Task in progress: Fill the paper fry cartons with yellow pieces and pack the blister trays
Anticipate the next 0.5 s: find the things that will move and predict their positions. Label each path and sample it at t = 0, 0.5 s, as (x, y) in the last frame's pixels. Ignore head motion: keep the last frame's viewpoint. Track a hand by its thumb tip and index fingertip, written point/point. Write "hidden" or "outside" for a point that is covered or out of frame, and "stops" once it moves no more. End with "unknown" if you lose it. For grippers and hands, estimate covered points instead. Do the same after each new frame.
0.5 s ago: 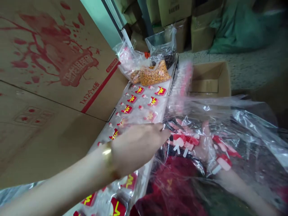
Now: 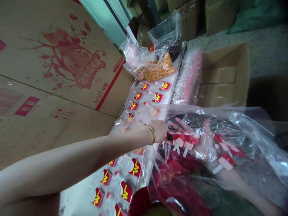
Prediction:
clear plastic bag of red and white toy popsicles: (209, 150) (214, 146)
left hand: (166, 140)/(163, 135) (166, 129)/(162, 134)
right hand: (204, 121)/(181, 119) (211, 120)/(191, 116)

